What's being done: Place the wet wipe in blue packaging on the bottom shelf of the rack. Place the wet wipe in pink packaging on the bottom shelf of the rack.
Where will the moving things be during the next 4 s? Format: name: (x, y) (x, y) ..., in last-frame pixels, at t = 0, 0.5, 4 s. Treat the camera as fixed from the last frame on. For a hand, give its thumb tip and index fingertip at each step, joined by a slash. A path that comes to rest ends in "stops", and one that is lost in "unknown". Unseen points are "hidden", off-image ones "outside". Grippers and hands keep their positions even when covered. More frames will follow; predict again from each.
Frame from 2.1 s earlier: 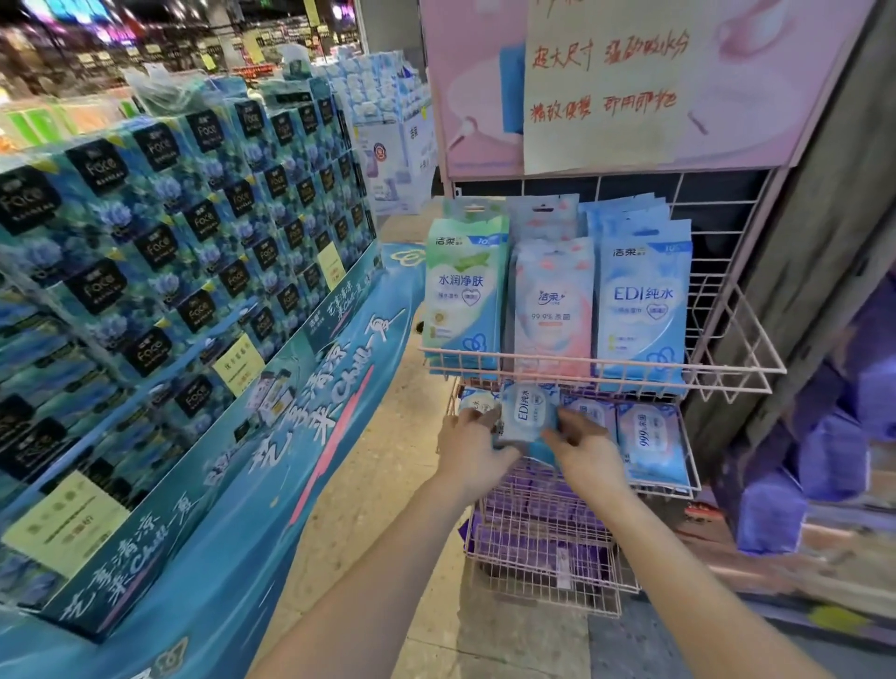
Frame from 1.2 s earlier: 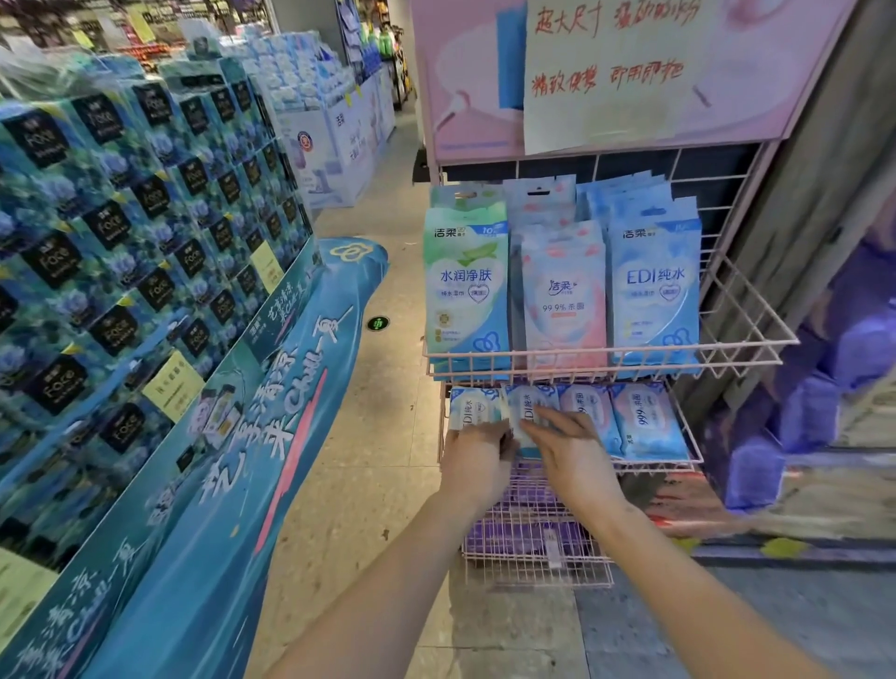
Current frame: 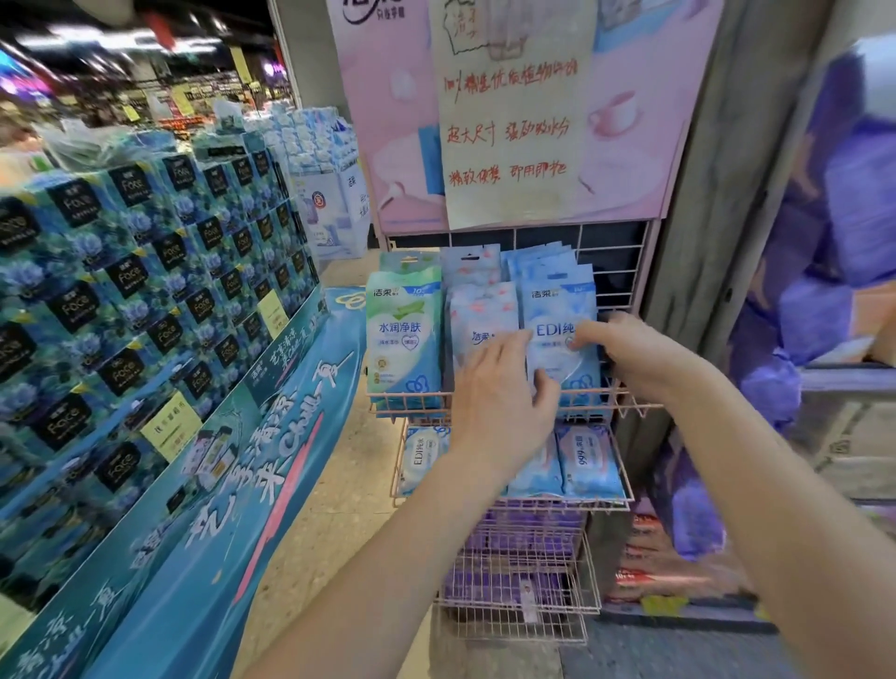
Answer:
stack of blue wet wipe packs: (560, 333) (557, 329) (626, 316)
left hand: (541, 370)/(528, 332) (549, 376)/(536, 338) (614, 344)/(584, 282)
right hand: (570, 346)/(557, 333) (554, 365)/(555, 325) (545, 315)/(541, 268)

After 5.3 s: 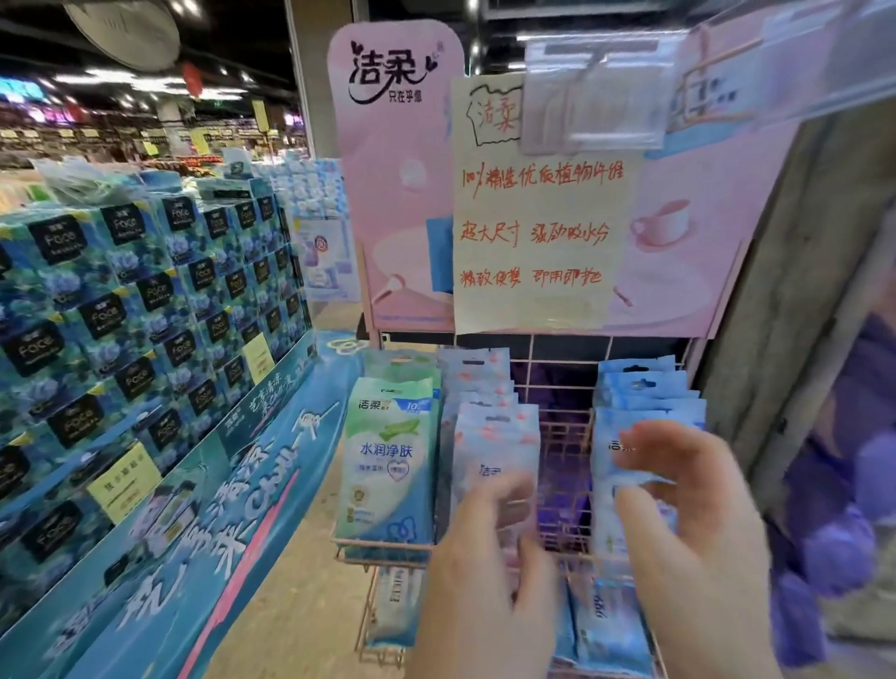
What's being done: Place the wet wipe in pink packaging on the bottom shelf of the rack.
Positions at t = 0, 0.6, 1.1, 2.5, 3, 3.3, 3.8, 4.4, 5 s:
stack of blue wet wipe packs: (644, 455) (654, 463) (668, 464) (666, 465) (673, 489) stops
stack of pink wet wipe packs: (493, 455) (493, 455) (493, 455) (493, 455) (493, 455) (485, 456) (477, 457) (561, 425) (531, 448)
left hand: (528, 532)/(544, 483) (678, 503)/(599, 414) (716, 502)/(622, 394) (711, 518)/(621, 412) (483, 475)/(509, 444) (448, 500)/(470, 462) (444, 502)/(459, 472) (573, 505)/(474, 372) (558, 514)/(492, 409)
right hand: (625, 487)/(626, 427) (664, 496)/(655, 427) (666, 455)/(673, 422) (678, 492)/(677, 452) (510, 488)/(532, 413) (478, 500)/(509, 426) (468, 537)/(474, 440) (551, 487)/(545, 389) (535, 494)/(537, 416)

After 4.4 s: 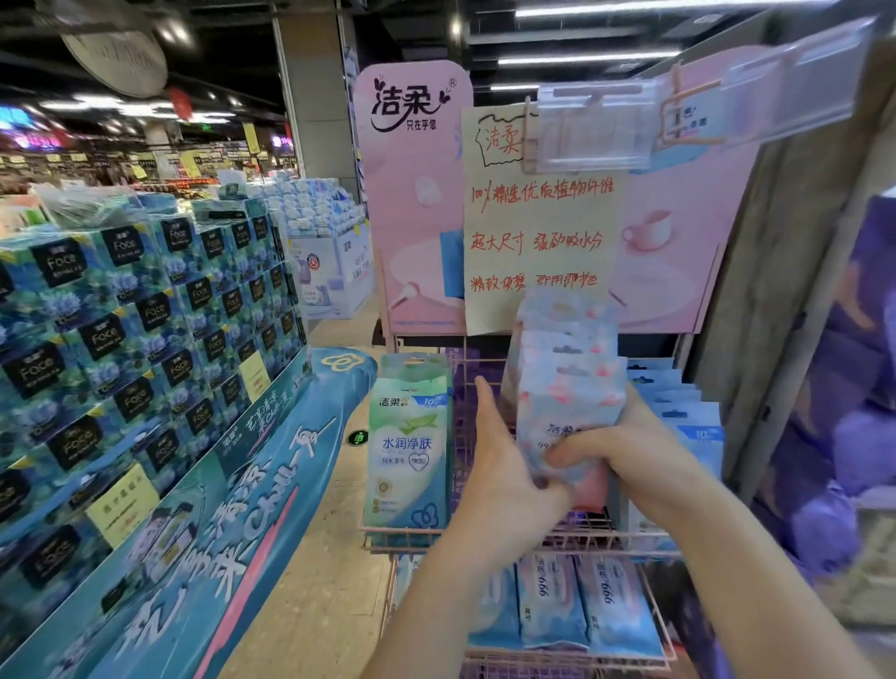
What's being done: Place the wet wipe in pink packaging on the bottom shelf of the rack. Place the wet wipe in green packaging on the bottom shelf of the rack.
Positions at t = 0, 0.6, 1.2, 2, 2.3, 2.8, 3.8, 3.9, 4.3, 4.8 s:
stack of pink wet wipe packs: (567, 413) (538, 438) (541, 438) (551, 444) (554, 454) stops
stack of green wet wipe packs: (407, 451) (407, 451) (407, 451) (407, 451) (407, 451) (418, 439) (426, 444) (429, 442) (436, 443) (424, 435)
left hand: (581, 485)/(485, 369) (567, 497)/(500, 405) (570, 487)/(512, 406) (543, 483)/(506, 406) (406, 470)/(356, 382) (423, 521)/(410, 419) (450, 525)/(426, 439) (444, 511)/(419, 423) (453, 518)/(414, 413) (458, 499)/(411, 400)
right hand: (561, 469)/(550, 383) (545, 479)/(542, 410) (551, 480)/(542, 404) (566, 468)/(598, 391) (449, 466)/(459, 396) (420, 484)/(413, 448) (437, 514)/(441, 414) (429, 507)/(441, 419) (427, 505)/(441, 431) (437, 487)/(426, 406)

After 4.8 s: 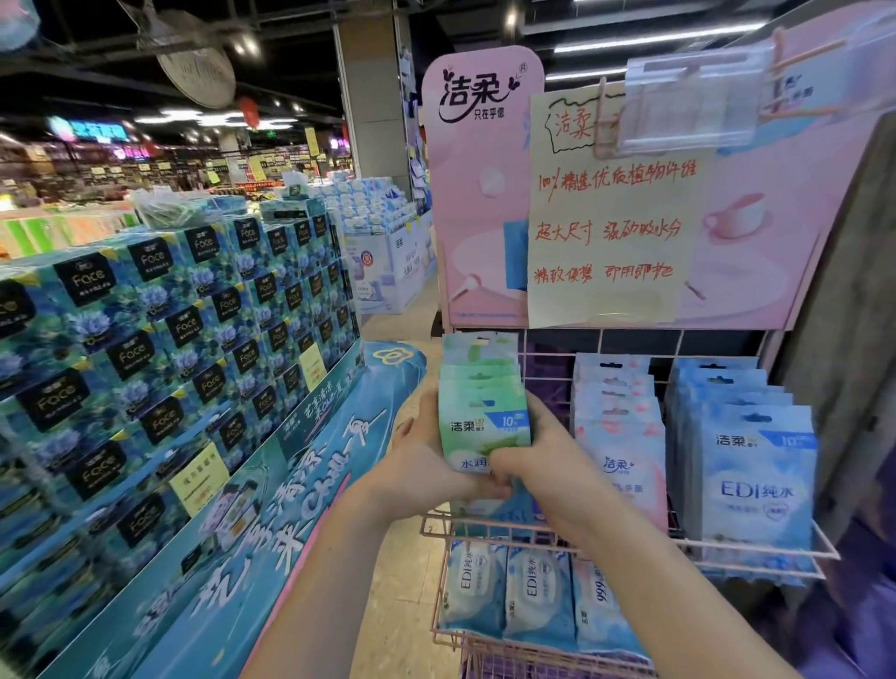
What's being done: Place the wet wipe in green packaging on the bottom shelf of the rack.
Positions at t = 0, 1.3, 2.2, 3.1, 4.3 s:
stack of pink wet wipe packs: (619, 451) (619, 451) (621, 444) (603, 425) (597, 435)
stack of green wet wipe packs: (483, 427) (472, 430) (468, 444) stops
left hand: (517, 492)/(470, 392) (471, 474)/(428, 393) (658, 509)/(560, 442) (630, 490)/(564, 412) (632, 482)/(538, 418)
right hand: (496, 479)/(485, 398) (477, 476)/(482, 417) (635, 489)/(635, 461) (605, 464)/(605, 410) (605, 466)/(586, 442)

